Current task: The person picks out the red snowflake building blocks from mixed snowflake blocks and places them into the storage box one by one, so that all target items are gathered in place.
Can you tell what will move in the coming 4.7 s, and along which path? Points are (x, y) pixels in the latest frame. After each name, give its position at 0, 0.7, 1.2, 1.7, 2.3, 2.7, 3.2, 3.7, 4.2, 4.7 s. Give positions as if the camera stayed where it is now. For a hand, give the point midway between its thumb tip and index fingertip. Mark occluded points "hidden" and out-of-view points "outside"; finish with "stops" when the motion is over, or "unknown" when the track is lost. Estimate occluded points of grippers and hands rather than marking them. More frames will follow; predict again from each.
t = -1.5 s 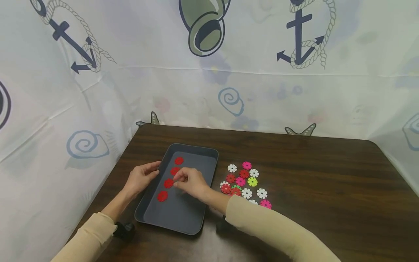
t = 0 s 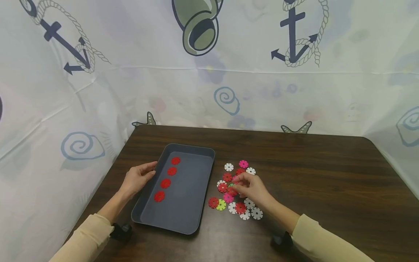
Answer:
red snowflake block: (240, 208) (240, 208) (240, 208) (240, 208) (239, 210) (240, 210) (240, 210) (232, 204) (212, 201) (181, 203)
right hand: (228, 185) (233, 201) (233, 204) (233, 206) (233, 208) (233, 208) (234, 207) (226, 202) (206, 199) (176, 200)

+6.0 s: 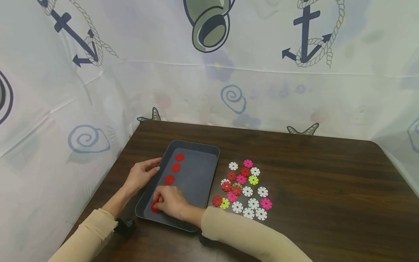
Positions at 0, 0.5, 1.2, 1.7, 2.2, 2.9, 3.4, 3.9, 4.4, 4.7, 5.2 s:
right hand: (150, 204) (150, 204) (150, 204) (153, 200) (171, 188) (208, 172) (234, 167) (241, 169) stops

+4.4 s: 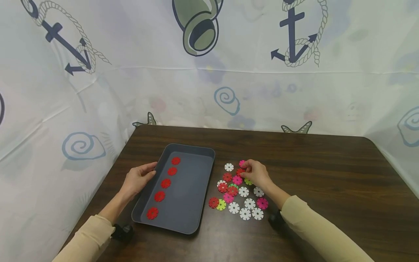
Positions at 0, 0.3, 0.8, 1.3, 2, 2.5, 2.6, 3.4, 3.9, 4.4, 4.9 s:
red snowflake block: (240, 172) (241, 173) (240, 172) (241, 171) (236, 166) (209, 158) (205, 158) (190, 161) stops
right hand: (236, 170) (236, 171) (236, 171) (235, 171) (230, 165) (204, 158) (199, 157) (184, 159) stops

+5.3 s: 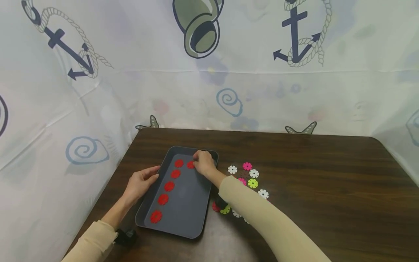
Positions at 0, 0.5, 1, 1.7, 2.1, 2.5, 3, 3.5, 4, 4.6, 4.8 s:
red snowflake block: (230, 180) (230, 180) (230, 180) (230, 180) (230, 180) (230, 180) (230, 180) (230, 180) (231, 179) (233, 174) (231, 170)
right hand: (188, 161) (192, 158) (210, 158) (227, 166) (226, 171) (226, 175) (225, 178) (225, 179) (226, 178) (228, 172) (226, 168)

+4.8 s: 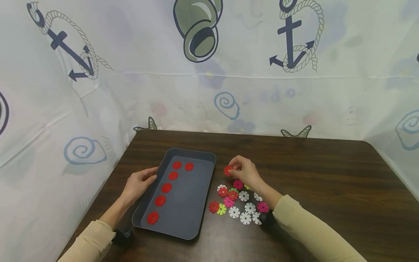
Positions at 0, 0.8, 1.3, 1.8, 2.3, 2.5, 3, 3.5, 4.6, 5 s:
red snowflake block: (228, 171) (200, 166) (188, 174) stops
right hand: (223, 169) (194, 164) (182, 171) (181, 173) (181, 172) (182, 171) (186, 167) (201, 168) (225, 186) (226, 192)

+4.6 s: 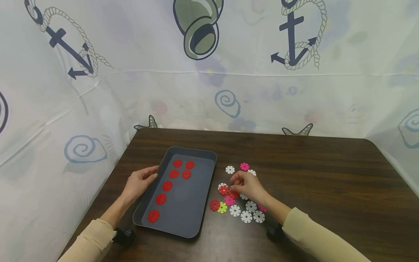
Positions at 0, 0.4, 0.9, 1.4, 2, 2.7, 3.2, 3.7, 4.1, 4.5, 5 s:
red snowflake block: (234, 194) (234, 194) (233, 193) (233, 194) (234, 192) (216, 179) (193, 177) (185, 180) (181, 184) stops
right hand: (226, 185) (227, 190) (227, 192) (227, 193) (229, 191) (211, 177) (188, 175) (179, 179) (176, 181) stops

